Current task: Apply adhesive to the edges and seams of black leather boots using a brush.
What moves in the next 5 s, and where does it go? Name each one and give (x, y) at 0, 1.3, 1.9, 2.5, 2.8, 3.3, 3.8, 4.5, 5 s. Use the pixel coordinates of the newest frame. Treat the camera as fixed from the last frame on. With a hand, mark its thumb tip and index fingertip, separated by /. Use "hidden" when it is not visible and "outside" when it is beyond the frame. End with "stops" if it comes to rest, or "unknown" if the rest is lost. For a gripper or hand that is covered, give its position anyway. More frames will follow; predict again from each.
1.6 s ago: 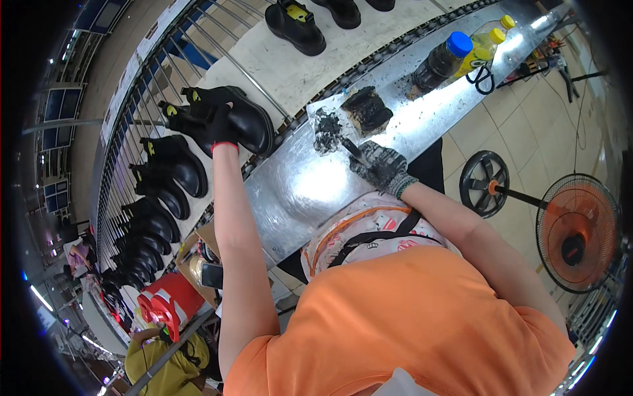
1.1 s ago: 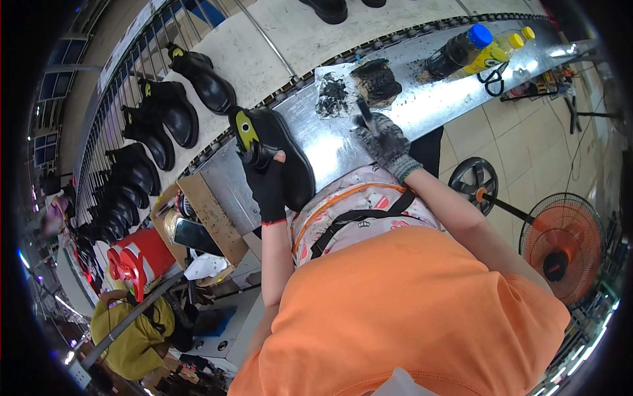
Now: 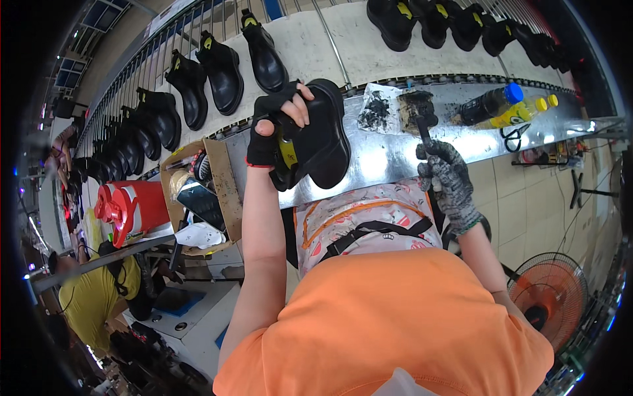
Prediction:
black leather ankle boot: (312, 137) (315, 144) (305, 139) (280, 136) (280, 138) (279, 136) (283, 135) (290, 132) (294, 137)
syringe-like adhesive applicator: (425, 137) (358, 110) (346, 112) (329, 136) (339, 148) (356, 155) (363, 157) (370, 156) (385, 142)
left hand: (250, 135)/(299, 124) (247, 162)/(302, 144) (231, 145)/(285, 133) (203, 130)/(247, 123) (199, 127)/(239, 119) (199, 122)/(233, 116) (198, 115)/(233, 112) (221, 111)/(234, 107) (249, 123)/(235, 125)
right hand: (433, 158)/(429, 146) (392, 141)/(376, 128) (376, 138)/(362, 127) (348, 145)/(335, 146) (353, 145)/(339, 153) (360, 159)/(352, 157) (369, 157)/(360, 156) (406, 129)/(367, 151) (385, 152)/(388, 135)

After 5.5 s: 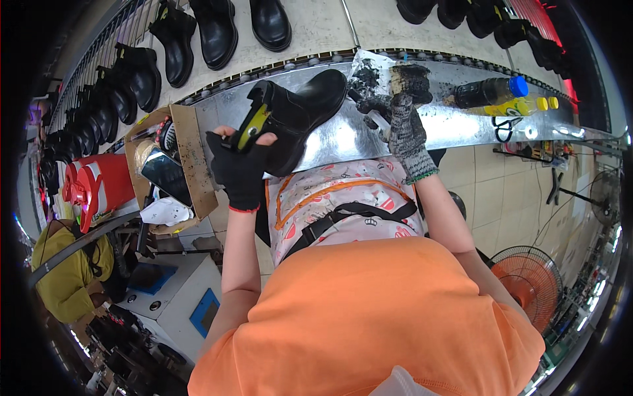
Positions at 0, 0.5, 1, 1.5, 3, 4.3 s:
black leather ankle boot: (291, 119) (302, 124) (299, 128) (302, 130) (305, 100) outside
black leather ankle boot: (270, 22) (270, 22) (270, 22) (270, 22) (270, 22) outside
syringe-like adhesive applicator: (371, 112) (361, 115) (353, 141) (363, 149) (424, 123) hidden
left hand: (271, 131)/(233, 133) (287, 155)/(255, 153) (290, 184)/(274, 157) (301, 187)/(295, 160) (298, 135)/(296, 120) (317, 24)/(274, 9)
right hand: (371, 110)/(370, 105) (365, 118)/(357, 114) (357, 152)/(348, 136) (384, 148)/(368, 149) (407, 130)/(413, 124) (402, 126)/(414, 118)

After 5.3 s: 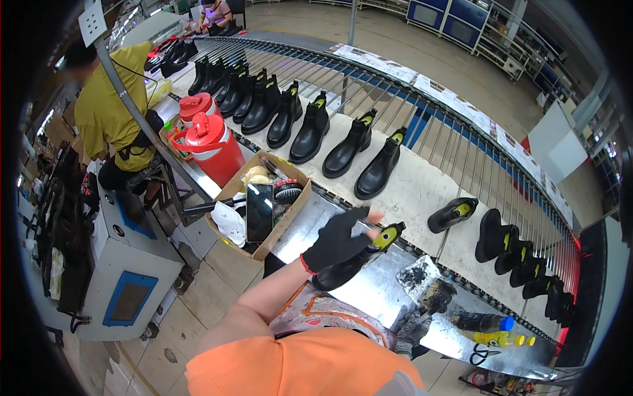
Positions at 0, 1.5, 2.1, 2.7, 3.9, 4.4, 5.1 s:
black leather ankle boot: (358, 259) (373, 259) (392, 267) (395, 270) (374, 252) (362, 243) (356, 238)
syringe-like adhesive applicator: hidden (425, 319) (428, 309) (424, 288) (398, 274) (384, 278) (382, 298)
left hand: (370, 239)/(373, 227) (383, 199)/(374, 234) (388, 230)/(375, 253) (397, 232)/(382, 263) (369, 193)/(366, 228) (348, 176)/(351, 214) (333, 167)/(346, 199)
right hand: (416, 310)/(420, 311) (416, 328)/(431, 322) (422, 323)/(427, 314) (417, 319)/(420, 298) (399, 299)/(393, 285) (385, 296)/(380, 282) (388, 306)/(380, 301)

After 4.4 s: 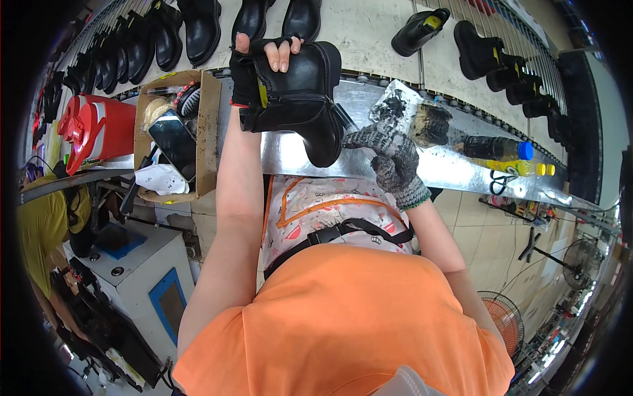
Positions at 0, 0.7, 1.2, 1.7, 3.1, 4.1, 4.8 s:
black leather ankle boot: (300, 99) (294, 95) (298, 93) (306, 90) (325, 127) (332, 139) (348, 133)
syringe-like adhesive applicator: (354, 130) (364, 155) (374, 158) (386, 150) (387, 147) (381, 171) (401, 188)
left hand: (236, 33)/(267, 72) (220, 37)/(255, 59) (222, 33)/(261, 47) (255, 34)/(267, 40) (306, 134)/(265, 122) (314, 169)/(307, 147) (335, 158)/(333, 137)
right hand: (367, 153)/(352, 137) (377, 162)/(364, 158) (380, 160)/(372, 154) (429, 140)/(385, 142) (391, 149)/(383, 144) (381, 183)/(380, 171) (409, 211)/(402, 205)

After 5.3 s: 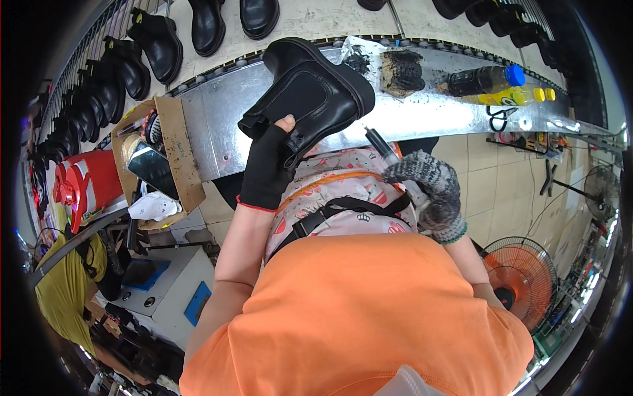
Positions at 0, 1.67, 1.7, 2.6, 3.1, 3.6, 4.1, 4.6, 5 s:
black leather ankle boot: (309, 97) (303, 110) (303, 111) (308, 104) (308, 104) (302, 111) (295, 114) (281, 68) (264, 106)
syringe-like adhesive applicator: (387, 152) (419, 109) (420, 110) (347, 94) (349, 99) (424, 94) (411, 105) stops
left hand: (288, 117)/(303, 114) (296, 149)/(287, 130) (296, 149)/(286, 130) (306, 146)/(293, 122) (308, 145)/(293, 119) (296, 149)/(286, 129) (282, 141)/(279, 129) (243, 117)/(239, 90) (241, 143)/(245, 123)
right hand: (409, 174)/(396, 174) (409, 131)/(420, 116) (409, 131)/(418, 116) (360, 116)/(352, 103) (363, 119)/(354, 109) (414, 113)/(429, 86) (401, 118)/(422, 100) (392, 112)/(397, 111) (393, 114)/(399, 112)

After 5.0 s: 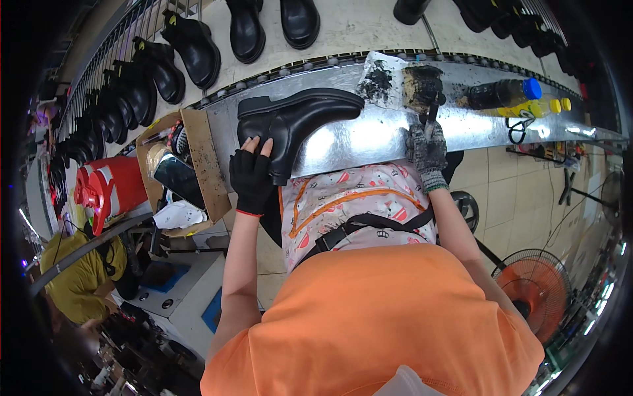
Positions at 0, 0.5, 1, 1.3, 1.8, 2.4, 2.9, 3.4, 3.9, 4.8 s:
black leather ankle boot: (289, 123) (291, 123) (290, 113) (278, 121) (278, 125) (291, 111) (307, 106) (304, 105) (302, 102) (307, 105)
syringe-like adhesive applicator: (431, 117) (435, 123) (437, 119) (436, 121) (443, 137) (442, 128) (449, 124) (412, 111) (344, 96) (372, 110)
left hand: (267, 157)/(271, 139) (267, 157)/(275, 136) (274, 146)/(274, 123) (254, 144)/(253, 123) (247, 162)/(209, 156) (271, 122)/(241, 106) (299, 117)/(258, 87) (297, 116)/(253, 90) (298, 113)/(255, 86) (295, 112)/(249, 86)
right hand: (414, 129)/(419, 126) (417, 125)/(422, 122) (420, 125)/(423, 126) (419, 125)/(422, 123) (427, 144)/(442, 130) (439, 140)/(452, 122) (443, 150)/(442, 139) (417, 139)/(415, 121) (352, 143)/(350, 112) (385, 124)/(373, 104)

